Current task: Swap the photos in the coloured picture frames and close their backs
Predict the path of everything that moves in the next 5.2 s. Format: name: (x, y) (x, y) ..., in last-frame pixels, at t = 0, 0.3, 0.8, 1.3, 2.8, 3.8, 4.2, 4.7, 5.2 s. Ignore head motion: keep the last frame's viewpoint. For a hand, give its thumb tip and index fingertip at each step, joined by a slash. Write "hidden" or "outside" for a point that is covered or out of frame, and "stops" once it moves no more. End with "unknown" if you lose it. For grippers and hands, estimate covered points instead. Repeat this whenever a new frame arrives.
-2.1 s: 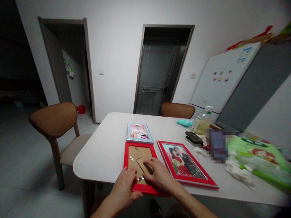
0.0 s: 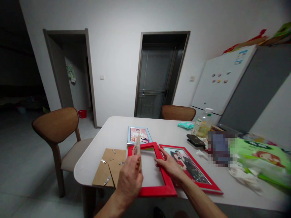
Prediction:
red frame's brown backing board: (112, 168) (112, 168) (112, 168) (112, 168) (112, 168) (109, 166) (133, 168) (146, 169) (146, 169)
purple wedding photo with cream back: (138, 153) (123, 166) (125, 168) (125, 167) (147, 168) (146, 170) (146, 170) hidden hidden
left hand: (137, 171)/(141, 157) (113, 173)/(111, 163) (113, 178)/(113, 170) (129, 188)/(131, 171) (140, 194)/(142, 178) (102, 185)/(105, 170) (132, 187)/(134, 170) (145, 190)/(145, 179) (147, 204)/(142, 180)
right hand: (156, 158)/(159, 148) (160, 163)/(159, 154) (158, 165)/(156, 160) (137, 166)/(136, 154) unknown

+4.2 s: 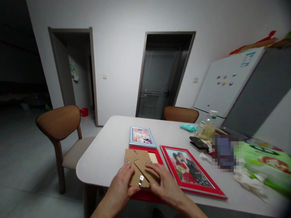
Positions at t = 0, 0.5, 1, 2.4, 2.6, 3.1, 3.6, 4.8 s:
red picture frame: (151, 171) (150, 172) (149, 171) (149, 172) (149, 171) (148, 171) (148, 172) (170, 159)
red frame's brown backing board: (139, 168) (150, 170) (149, 170) (148, 169) (148, 169) (148, 169) (148, 169) hidden
left hand: (135, 187)/(136, 170) (147, 190)/(147, 180) (149, 205)/(144, 181) (148, 204)/(143, 181) (147, 205)/(143, 181) (147, 206)/(145, 182) (148, 206)/(143, 181) (170, 174)/(160, 158)
right hand: (154, 184)/(145, 166) (162, 187)/(154, 176) (161, 169)/(158, 169) (157, 193)/(149, 194) (152, 180)/(144, 178) (141, 168)/(135, 167) (144, 152)/(144, 154) (166, 162)/(162, 157)

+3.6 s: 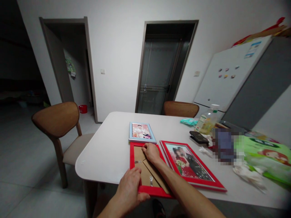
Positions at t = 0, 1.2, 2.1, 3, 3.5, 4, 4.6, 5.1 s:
red picture frame: (148, 168) (168, 155) (188, 159) stops
light blue picture frame: (142, 131) (142, 131) (142, 131) (137, 142) (147, 161) (144, 167) stops
blue frame's brown backing board: hidden hidden hidden hidden (147, 160) (144, 166) stops
left hand: (148, 201)/(143, 176) (171, 170)/(160, 154) (170, 173)/(164, 159) unknown
right hand: (143, 147)/(144, 149) (167, 157)/(162, 152) (190, 147)/(188, 142) (143, 158)/(140, 150) (160, 156)/(153, 151) (160, 169)/(154, 160) (155, 160)/(151, 159) (147, 185)/(143, 184)

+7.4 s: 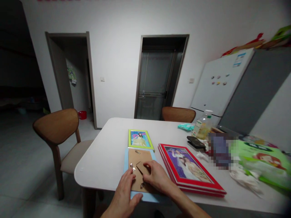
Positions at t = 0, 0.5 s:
light blue picture frame: (143, 173) (151, 173)
blue frame's brown backing board: (141, 171) (128, 167)
left hand: (137, 195)/(137, 177) (117, 165)/(112, 157)
right hand: (146, 174)/(143, 165) (141, 166)/(138, 159)

